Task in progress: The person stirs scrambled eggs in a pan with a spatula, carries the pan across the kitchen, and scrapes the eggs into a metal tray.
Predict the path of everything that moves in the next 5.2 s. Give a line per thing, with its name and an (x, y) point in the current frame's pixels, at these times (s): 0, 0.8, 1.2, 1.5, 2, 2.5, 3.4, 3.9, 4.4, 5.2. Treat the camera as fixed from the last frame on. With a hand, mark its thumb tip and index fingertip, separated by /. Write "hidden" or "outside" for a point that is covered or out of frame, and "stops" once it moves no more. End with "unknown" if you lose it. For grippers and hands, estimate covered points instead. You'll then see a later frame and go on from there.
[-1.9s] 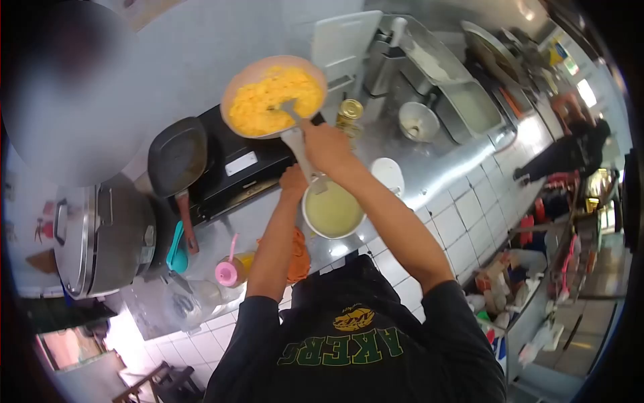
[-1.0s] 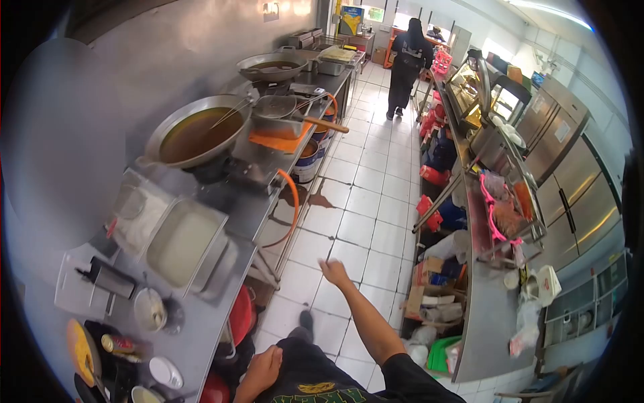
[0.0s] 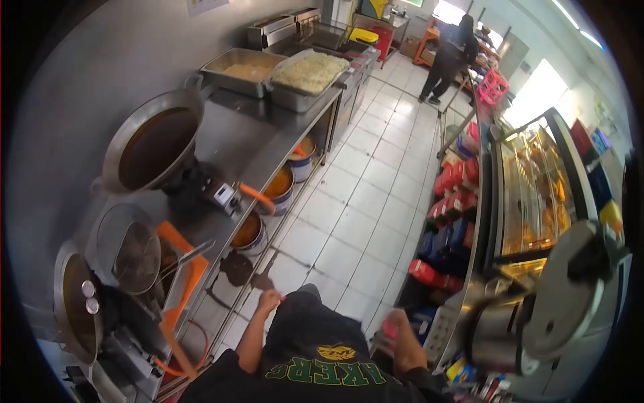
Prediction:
red-handled fryer basket with chicken: hidden (306, 60) (306, 60) (308, 57) (312, 50) (320, 34) (321, 24) (331, 25) hidden hidden
red-handled fryer basket with chicken: hidden (326, 42) (327, 39) (320, 45) (327, 40) (331, 28) (326, 22) (333, 21) hidden hidden
left hand: (279, 296)/(281, 300) (329, 132)/(329, 134) (362, 70)/(358, 73) (349, 61)/(343, 65) (347, 56)/(344, 58) (355, 44)/(354, 45) (351, 36)/(350, 38) (376, 50)/(378, 54) (327, 278)/(326, 280) outside
right hand: (393, 311)/(395, 309) (373, 94)/(371, 95) (356, 53)/(356, 48) (357, 66)/(357, 64) (356, 52)/(355, 51) (364, 41)/(363, 41) (361, 30)/(359, 31) (367, 9)/(362, 9) (301, 166)/(299, 167) outside

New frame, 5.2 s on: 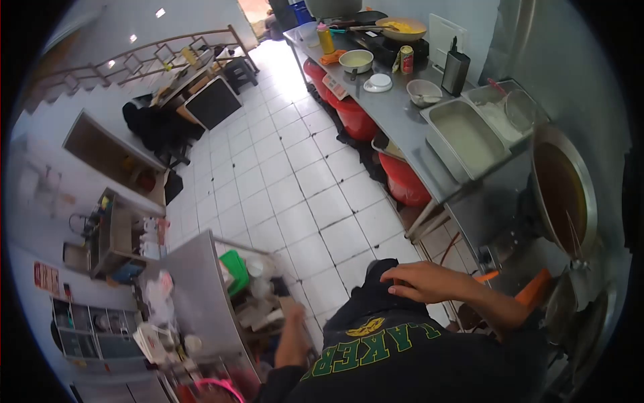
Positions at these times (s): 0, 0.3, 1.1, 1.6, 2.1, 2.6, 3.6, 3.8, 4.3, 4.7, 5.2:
beige frying pan with scrambled eggs: (401, 28) (401, 28) (389, 20) (391, 21) (398, 27) (398, 27) (391, 18) stops
grey slotted spatula: (374, 26) (374, 26) (394, 26) (401, 26) (397, 23) (406, 18) (400, 28) (404, 15) (416, 27) (401, 24) (403, 24)
left hand: (282, 288)/(283, 288) (285, 119)/(290, 121) (358, 23)/(362, 28) (364, 26)/(364, 30) (374, 45)/(370, 53) (375, 47)/(371, 52) (368, 25)/(365, 28) stops
right hand: (394, 290)/(388, 279) (367, 102)/(370, 98) (383, 23)/(390, 22) (392, 22)/(395, 21) (389, 16)/(391, 17) (396, 10)/(400, 10) (389, 21)/(395, 20) (394, 8)/(397, 8) (408, 15)/(411, 18) (389, 18)/(394, 17) (393, 17)/(397, 16)

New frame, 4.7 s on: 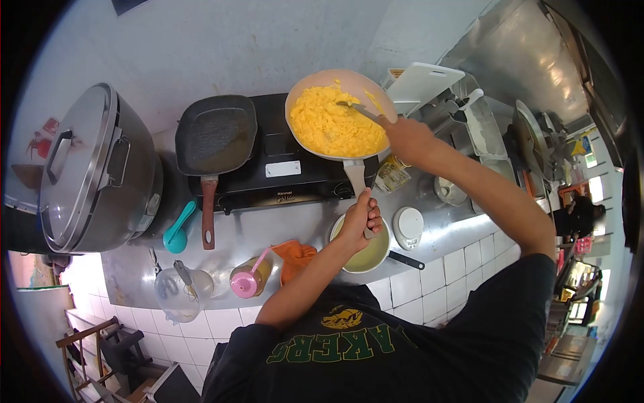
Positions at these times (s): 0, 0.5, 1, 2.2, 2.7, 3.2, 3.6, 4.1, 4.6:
grey slotted spatula: (368, 115) (370, 112) (390, 120) (386, 111) (397, 80) (382, 127) (379, 108) (361, 112) (337, 112)
right hand: (394, 136)/(385, 120) (401, 128)/(389, 114) (416, 138)/(404, 126) (408, 118)/(408, 117) (424, 88)/(416, 81) (421, 147)/(407, 130) (412, 118)/(407, 112) (387, 124)/(386, 118) (361, 129)/(357, 118)

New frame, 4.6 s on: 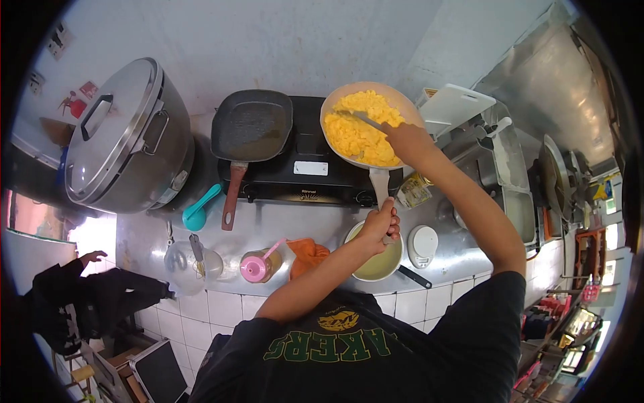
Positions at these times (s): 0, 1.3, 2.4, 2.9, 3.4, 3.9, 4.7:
beige frying pan with scrambled eggs: (371, 125) (381, 129) (389, 129) (387, 127) (382, 129) (377, 130) (373, 128)
grey slotted spatula: (369, 121) (391, 103) (378, 148) (410, 129) (406, 128) (385, 135) (409, 134)
right hand: (390, 140)/(387, 129) (414, 113)/(415, 112) (400, 172)/(399, 165) (439, 140)/(441, 144) (427, 133)/(429, 131) (413, 161)/(403, 142) (450, 156)/(437, 139)

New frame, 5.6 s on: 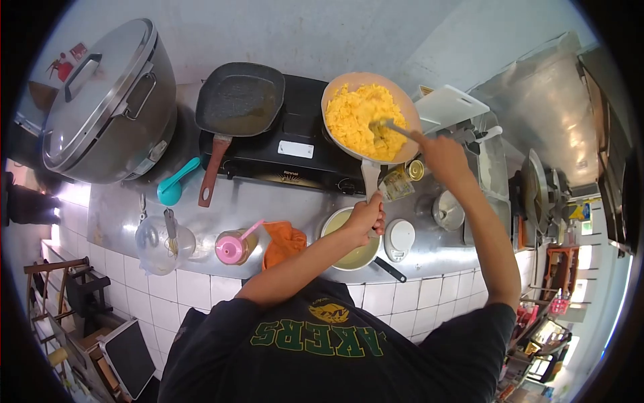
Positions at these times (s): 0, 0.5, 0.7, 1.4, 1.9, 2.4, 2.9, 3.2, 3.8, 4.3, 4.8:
grey slotted spatula: (399, 130) (423, 149) (406, 141) (421, 137) (427, 133) (410, 118) (423, 109) (413, 138) (388, 136) (407, 127) (395, 146)
right hand: (426, 149)/(418, 135) (453, 161)/(445, 147) (432, 166)/(428, 151) (453, 140)/(451, 141) (443, 137)/(448, 135) (434, 127)/(433, 128) (442, 117)/(442, 117) (435, 128)/(436, 129) (416, 126)/(414, 121) (439, 134)/(442, 144) (425, 164)/(426, 157)

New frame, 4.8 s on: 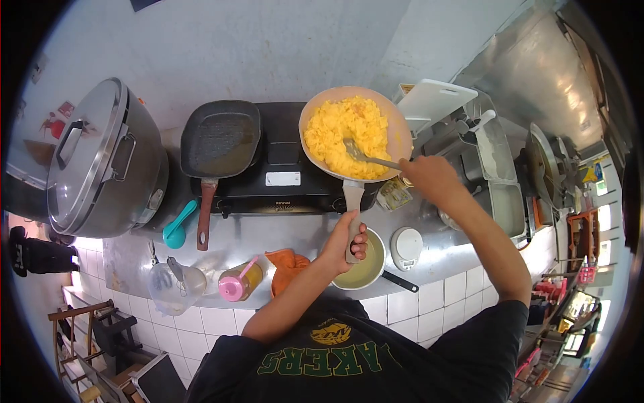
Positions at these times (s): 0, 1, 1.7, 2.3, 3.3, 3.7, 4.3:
grey slotted spatula: (375, 160) (382, 115) (349, 156) (404, 118) (369, 139) (385, 119) (387, 117)
right hand: (410, 174)/(411, 165) (412, 127)/(413, 126) (383, 161)/(387, 157) (437, 130)/(436, 143) (393, 164)/(397, 158) (394, 136)/(398, 137) (403, 135)/(406, 136)

